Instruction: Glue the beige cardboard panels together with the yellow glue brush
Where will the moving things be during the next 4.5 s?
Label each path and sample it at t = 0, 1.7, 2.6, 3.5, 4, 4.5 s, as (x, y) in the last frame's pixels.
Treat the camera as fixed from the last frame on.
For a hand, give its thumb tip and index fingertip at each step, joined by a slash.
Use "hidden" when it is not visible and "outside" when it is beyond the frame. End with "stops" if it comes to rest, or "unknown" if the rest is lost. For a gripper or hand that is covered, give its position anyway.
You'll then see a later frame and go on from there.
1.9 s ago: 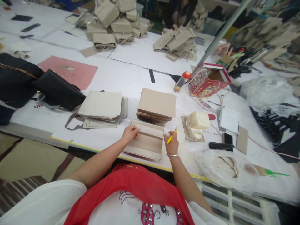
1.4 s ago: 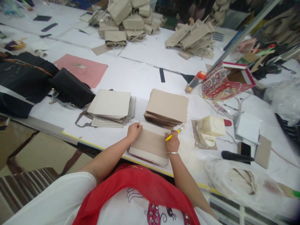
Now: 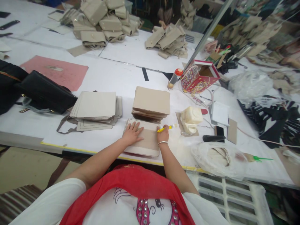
yellow glue brush: (164, 129) (166, 133) (187, 102) (172, 85) (182, 114) (172, 103)
light grey panel: (95, 104) (141, 135) (142, 141) stops
left hand: (143, 139)/(143, 128) (133, 144)/(132, 132) (153, 127)/(156, 116) (157, 119)/(159, 109) (157, 112)/(157, 109) (156, 113)/(154, 110)
right hand: (158, 127)/(163, 126) (162, 132)/(163, 131) (188, 99)/(183, 99) (162, 82)/(163, 86) (179, 110)/(176, 113) (170, 102)/(168, 99)

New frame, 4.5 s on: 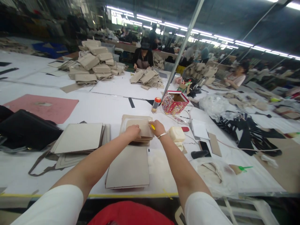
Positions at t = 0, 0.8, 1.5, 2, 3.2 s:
yellow glue brush: (152, 126) (157, 151) (151, 168) (149, 166) (147, 166)
beige cardboard panel: (138, 127) (132, 145) (127, 162) stops
right hand: (150, 125)/(149, 123) (151, 148)/(154, 147) (145, 168)/(148, 166) (144, 166)/(147, 165) (144, 166)/(146, 163)

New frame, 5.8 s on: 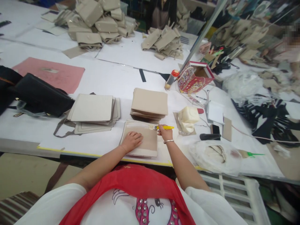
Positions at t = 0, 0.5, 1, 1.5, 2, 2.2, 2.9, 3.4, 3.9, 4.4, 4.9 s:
yellow glue brush: (163, 128) (174, 139) (184, 150) (175, 146) (202, 152) (199, 148) (183, 138) (158, 141) (159, 129) (157, 126) (157, 126)
thin white strip: hidden hidden hidden hidden hidden (187, 146) (148, 136) (143, 142) (141, 128) (140, 126) (141, 125)
left hand: (141, 142)/(143, 138) (141, 143)/(143, 139) (144, 143)/(145, 138) (161, 136)/(159, 134) (174, 143)/(180, 135) (180, 148)/(183, 146) (142, 137)/(140, 131) (137, 137)/(139, 137) (128, 127)/(127, 122) (129, 124)/(125, 120) (129, 123)/(125, 120)

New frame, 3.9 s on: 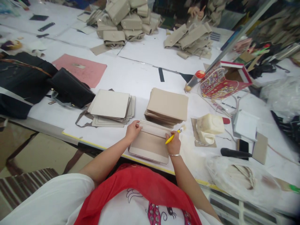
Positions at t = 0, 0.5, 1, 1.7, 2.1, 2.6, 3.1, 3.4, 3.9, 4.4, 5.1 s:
yellow glue brush: (174, 136) (171, 132) (171, 132) (169, 136) (171, 140) (194, 154) (233, 148) (220, 142) hidden hidden (182, 88)
light grey panel: (110, 104) (110, 104) (110, 104) (110, 104) (109, 102) (128, 121) (152, 144) (151, 141) (152, 144) (154, 147) (154, 147)
left hand: (141, 127)/(140, 122) (142, 124)/(139, 120) (142, 124)/(139, 120) (150, 137)/(151, 128) (116, 119)/(113, 108) unknown
right hand: (167, 134)/(171, 132) (166, 132)/(170, 130) (167, 131)/(170, 129) (166, 137)/(167, 132) (164, 141)/(166, 134) (198, 152)/(194, 147) (226, 143)/(222, 145) (216, 141)/(215, 141) unknown

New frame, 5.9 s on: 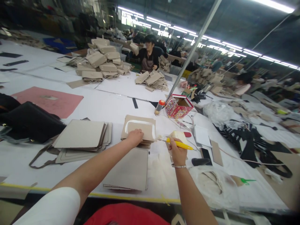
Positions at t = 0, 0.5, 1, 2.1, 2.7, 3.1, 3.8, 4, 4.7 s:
yellow glue brush: (177, 143) (156, 154) (154, 171) (149, 168) (149, 168) stops
beige cardboard panel: (139, 128) (122, 137) (126, 163) stops
left hand: (141, 138)/(141, 137) (124, 151)/(122, 147) (114, 169)/(115, 163) (106, 167)/(104, 172) (108, 168)/(104, 173) stops
right hand: (172, 138)/(171, 139) (151, 151)/(153, 150) (147, 168)/(151, 167) (144, 166)/(148, 165) stops

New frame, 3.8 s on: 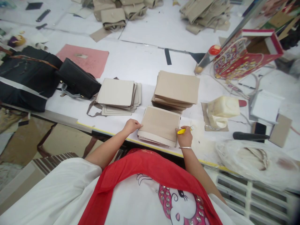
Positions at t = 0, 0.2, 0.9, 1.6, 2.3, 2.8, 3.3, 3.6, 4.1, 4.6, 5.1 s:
yellow glue brush: (182, 131) (184, 131) (185, 131) stops
left hand: (143, 125)/(140, 128) (143, 126)/(140, 128) (144, 127)/(140, 128) (145, 127)/(143, 121) (148, 124)/(145, 124) (149, 124)/(144, 124) (146, 122)/(144, 122) stops
right hand: (177, 129)/(182, 128) (178, 130)/(182, 129) (178, 130)/(183, 128) (178, 132)/(183, 129) stops

